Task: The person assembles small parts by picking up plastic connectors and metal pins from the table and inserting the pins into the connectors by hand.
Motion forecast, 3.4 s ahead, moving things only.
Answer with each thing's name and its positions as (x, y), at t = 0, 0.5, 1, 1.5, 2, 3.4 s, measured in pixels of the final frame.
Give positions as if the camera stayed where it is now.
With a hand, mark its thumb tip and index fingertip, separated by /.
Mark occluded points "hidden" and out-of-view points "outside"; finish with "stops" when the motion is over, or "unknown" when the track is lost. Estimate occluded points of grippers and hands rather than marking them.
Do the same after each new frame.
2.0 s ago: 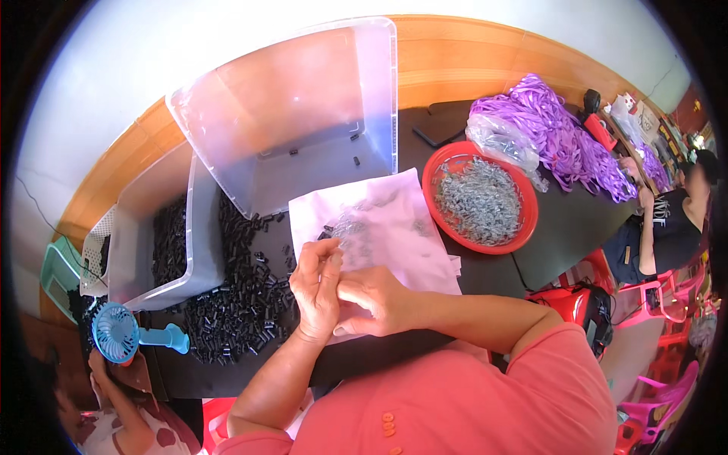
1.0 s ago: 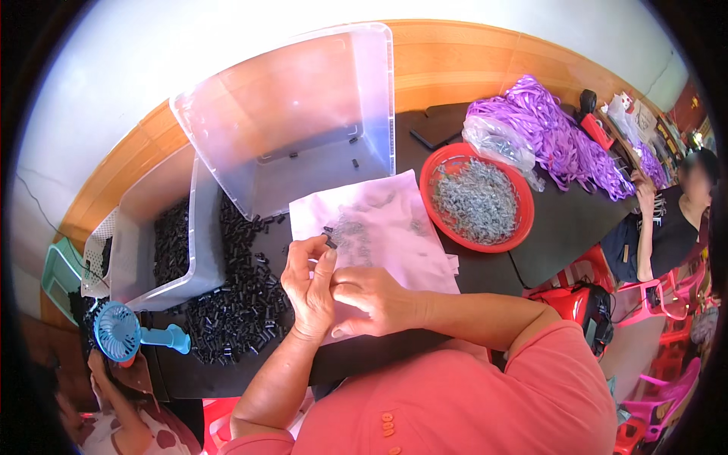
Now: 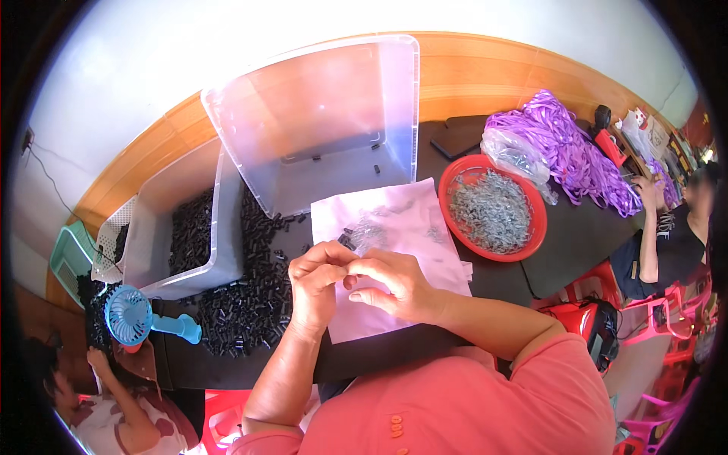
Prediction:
left hand: (342, 268)/(352, 263) (348, 266)/(353, 263) (331, 258)/(340, 245) (309, 246)/(326, 221) (307, 242)/(328, 221) (326, 272)/(318, 262)

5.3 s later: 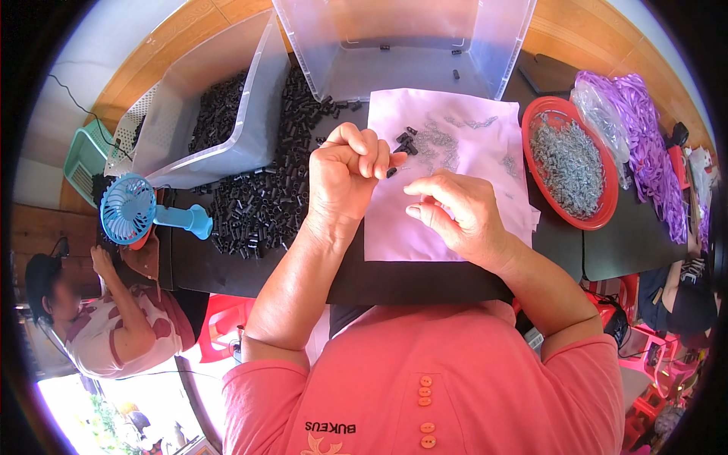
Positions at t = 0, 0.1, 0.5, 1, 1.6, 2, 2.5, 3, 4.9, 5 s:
left hand: (361, 168)/(358, 157) (363, 166)/(357, 155) (354, 164)/(346, 147) (357, 156)/(349, 149) (358, 161)/(351, 149) (356, 162)/(350, 146) (369, 140)/(386, 115) (373, 139)/(403, 118) (414, 192)/(413, 185) (417, 186)/(416, 181)
right hand: (415, 210)/(418, 194) (415, 210)/(418, 194) (415, 210)/(418, 194) (414, 210)/(417, 194) (414, 210)/(417, 195) (421, 194)/(424, 179) (448, 168)/(453, 153) (650, 337)/(686, 239) (530, 174)/(537, 151) (489, 153)/(484, 135)

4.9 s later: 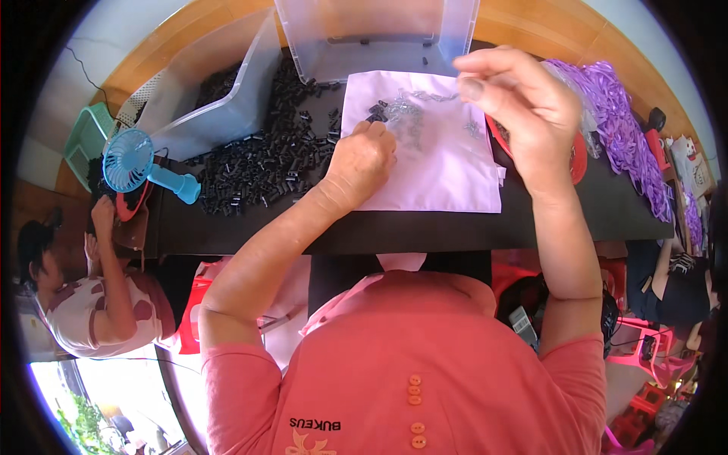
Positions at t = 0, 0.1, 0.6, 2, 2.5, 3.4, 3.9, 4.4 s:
black plastic connector: hidden hidden (384, 97) (389, 127) (396, 129) (406, 129) hidden hidden
left hand: (387, 156)/(386, 150) (390, 150)/(388, 145) (376, 91)/(383, 103) (383, 130)/(387, 125) (388, 134)/(392, 130) (393, 131)/(392, 131) (417, 169)/(417, 164) (426, 179)/(426, 177)
right hand: (466, 86)/(467, 66) (438, 88)/(433, 74) (389, 101)/(383, 95) (399, 121)/(395, 114) (402, 121)/(393, 117) (398, 131)/(390, 118) (408, 111)/(404, 103) (331, 108)/(320, 105)

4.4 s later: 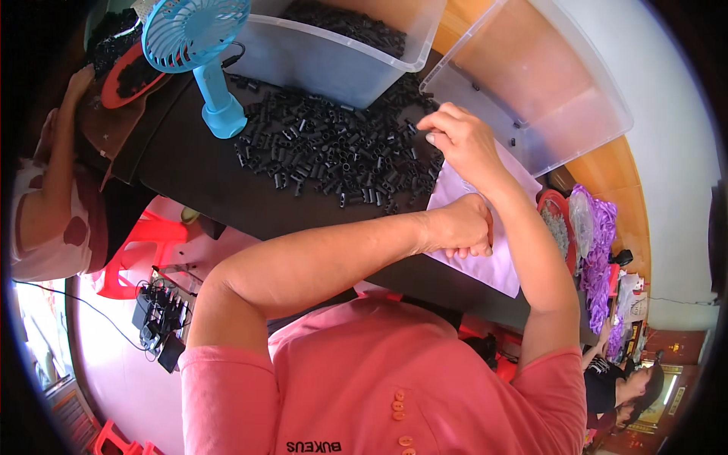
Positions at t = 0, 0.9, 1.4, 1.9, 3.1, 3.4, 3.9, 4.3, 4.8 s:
black plastic connector: hidden hidden hidden hidden (429, 126) (498, 142) (498, 156) (497, 166) (496, 179)
left hand: (486, 254)/(484, 250) (488, 255)/(487, 251) (487, 256)/(486, 252) (486, 255)/(484, 251) (483, 253)/(481, 249) (495, 203)/(494, 202) (464, 145)/(469, 148) (471, 158)/(472, 160) (484, 182)/(479, 179)
right hand: (433, 136)/(426, 126) (422, 131)/(416, 119) (417, 132)/(412, 119) (413, 137)/(406, 124) (433, 129)/(426, 123) (506, 149)/(499, 139) (468, 175)/(461, 156) (471, 184)/(470, 170) (500, 183)/(502, 172)

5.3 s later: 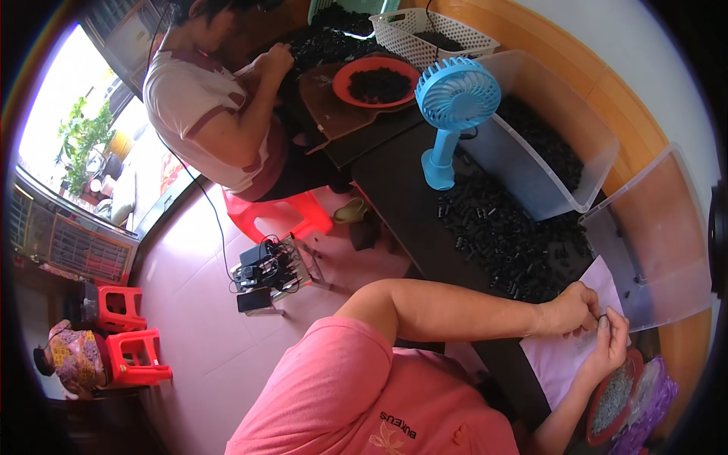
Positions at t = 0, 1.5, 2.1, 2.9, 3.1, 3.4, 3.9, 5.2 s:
black plastic connector: (603, 315) (601, 312) (601, 313) (562, 350) (550, 362) (553, 360) (600, 342) (584, 335)
left hand: (594, 326)/(592, 323) (595, 320)/(593, 316) (597, 322)/(595, 318) (589, 324)/(591, 317) (584, 332)/(589, 326) (582, 334)/(589, 328) (583, 325)/(588, 324) (578, 337)/(580, 334)
right hand: (606, 321)/(608, 312) (604, 317)/(603, 309) (605, 318)/(605, 311) (565, 351)/(569, 346) (551, 360)/(553, 356) (554, 360)/(557, 356) (600, 346)/(603, 337) (589, 335)/(591, 338)

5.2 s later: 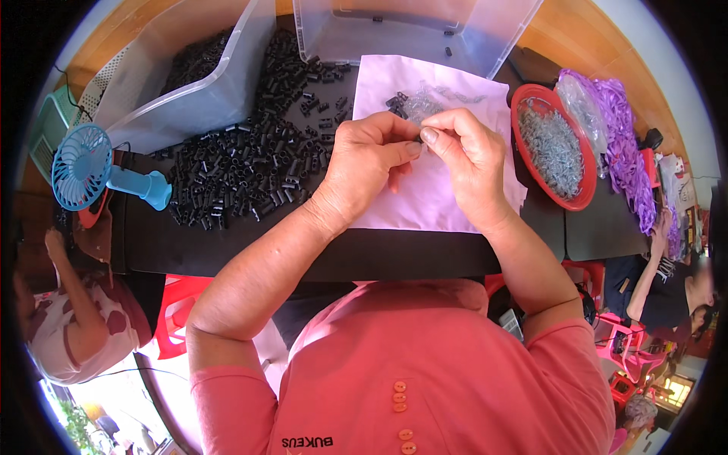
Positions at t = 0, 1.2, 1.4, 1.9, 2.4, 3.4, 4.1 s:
black plastic connector: (421, 139) (434, 142) (382, 97) outside hidden hidden hidden
left hand: (417, 148)/(418, 141) (416, 126)/(423, 141) (430, 138)/(428, 145) (189, 5)/(200, 6) (252, 63)/(341, 34) (317, 127)/(312, 56) (312, 122)/(312, 57)
right hand: (427, 133)/(434, 132) (415, 151)/(439, 135) (410, 157)/(432, 141) (405, 159)/(419, 131) (407, 157)/(415, 138) (406, 175)/(414, 160) (377, 295)/(367, 290)

